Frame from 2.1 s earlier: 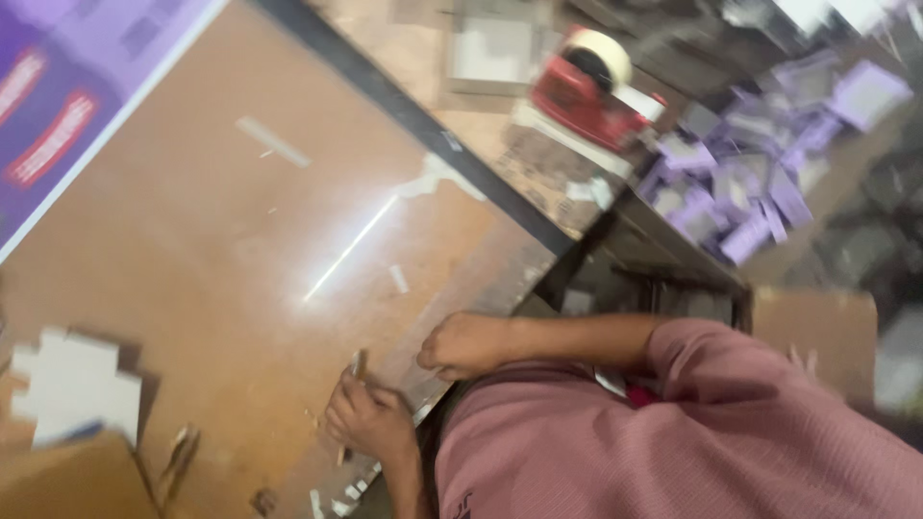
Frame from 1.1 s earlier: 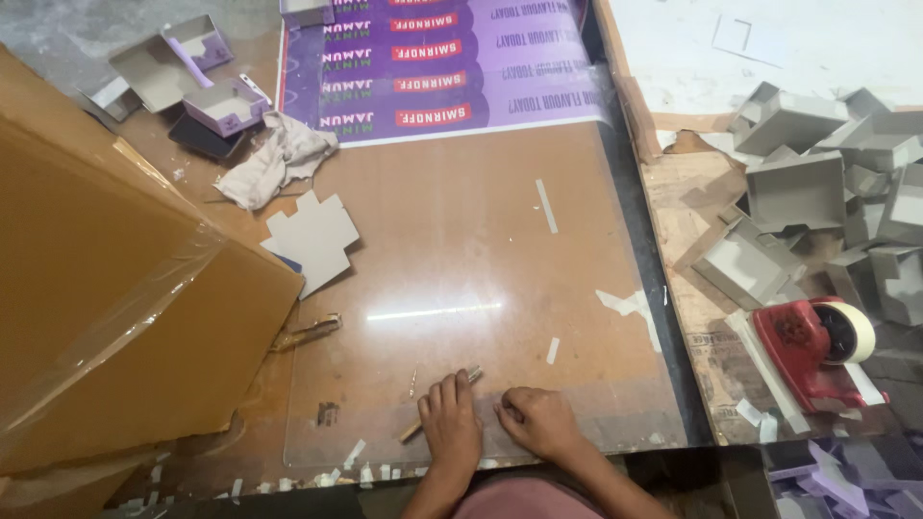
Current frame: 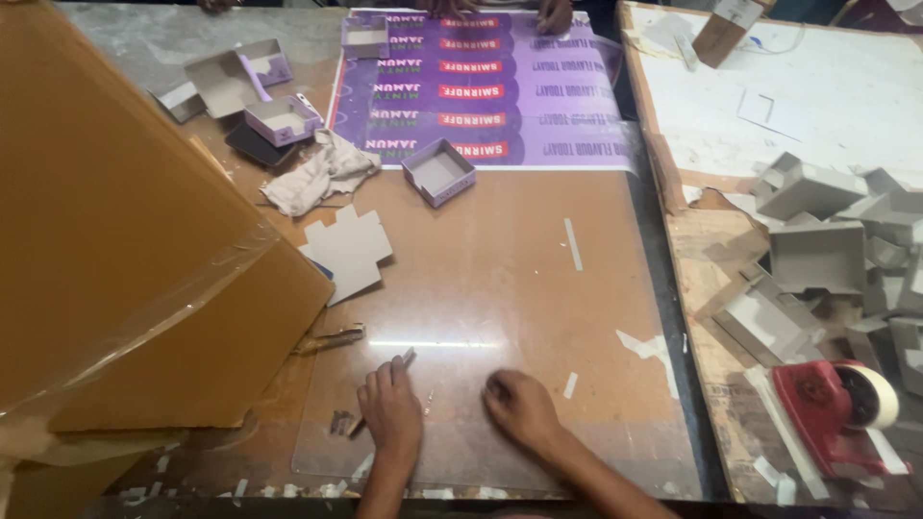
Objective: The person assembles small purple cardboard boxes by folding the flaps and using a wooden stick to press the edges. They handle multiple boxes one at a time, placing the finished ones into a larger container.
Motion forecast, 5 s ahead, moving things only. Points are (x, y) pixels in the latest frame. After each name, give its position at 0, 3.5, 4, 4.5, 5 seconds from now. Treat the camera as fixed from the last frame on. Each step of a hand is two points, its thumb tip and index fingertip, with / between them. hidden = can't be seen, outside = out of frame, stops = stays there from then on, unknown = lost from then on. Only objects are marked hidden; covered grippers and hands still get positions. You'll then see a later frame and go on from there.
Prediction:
wooden stick: (384, 391) hidden (447, 368) stops
small purple cardboard box: (438, 173) (492, 368) (465, 385) stops
left hand: (403, 378)/(399, 358) (452, 313)/(447, 291) (448, 378)/(443, 351) stops
right hand: (486, 393)/(495, 391) (509, 401)/(499, 394) (480, 402)/(467, 398) stops

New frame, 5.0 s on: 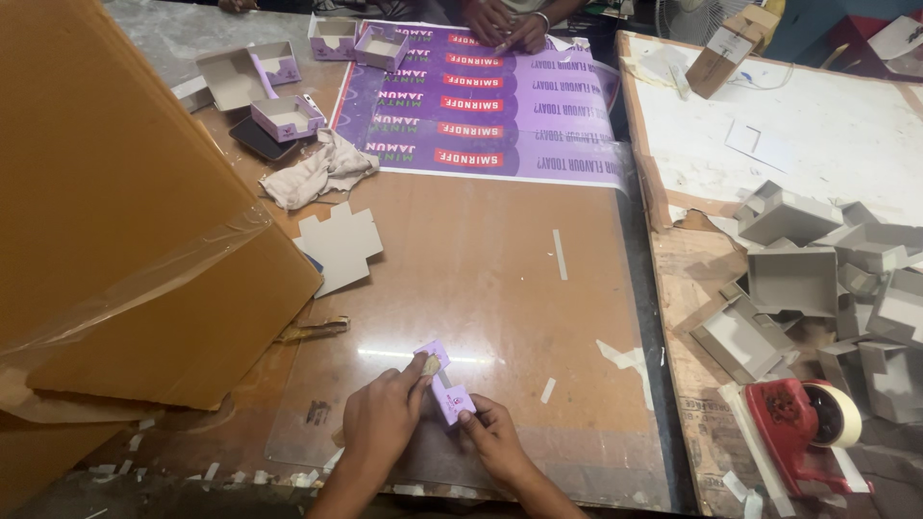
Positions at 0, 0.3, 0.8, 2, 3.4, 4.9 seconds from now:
wooden stick: (427, 369) (426, 370) (453, 405) (458, 406) (425, 358) (410, 347)
left hand: (426, 380)/(424, 353) (425, 380)/(424, 352) (438, 416)/(448, 387) (444, 419)/(454, 393) (426, 379)/(430, 355) (412, 363)/(414, 348)

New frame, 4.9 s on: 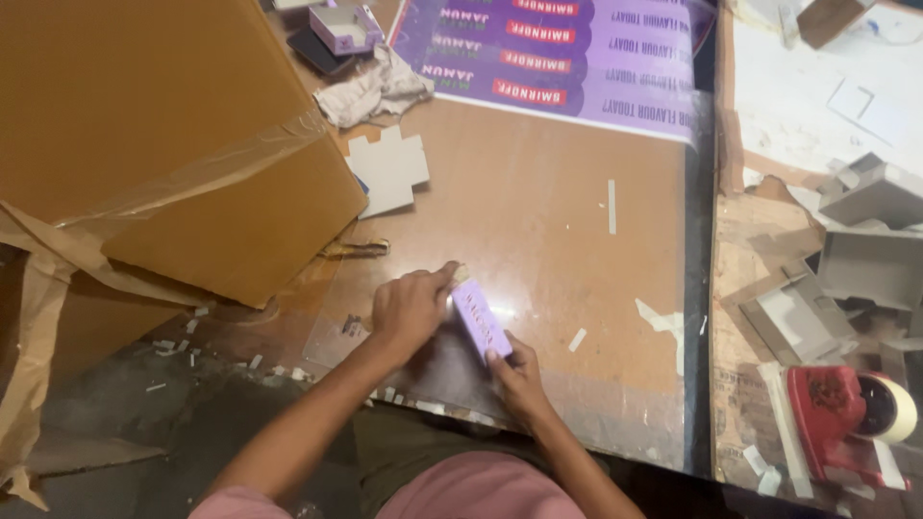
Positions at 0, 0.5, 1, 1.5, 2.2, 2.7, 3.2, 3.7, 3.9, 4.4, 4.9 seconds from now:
wooden stick: (456, 275) (495, 342) (488, 316) (479, 327) (456, 279) (462, 285) (476, 283) (463, 278) (468, 279) (474, 282) (485, 279)
small purple cardboard box: (480, 321) (486, 316) (482, 322) (484, 335) (485, 325) (497, 309) (502, 312) (501, 330) stops
left hand: (456, 291)/(459, 277) (486, 346)/(495, 324) (474, 316)/(470, 320) (472, 342)/(479, 320) (458, 296)/(459, 286) (457, 291)/(457, 284) (468, 293)/(474, 281) (488, 287)/(499, 280) (489, 294)/(502, 287) (498, 302)/(509, 294) (494, 298)/(516, 295)
right hand: (487, 356)/(478, 343) (493, 356)/(485, 341) (493, 353)/(484, 344) (482, 375)/(473, 351) (510, 354)/(497, 339) (495, 369)/(557, 308) (489, 364)/(545, 302) (499, 380)/(541, 310) stops

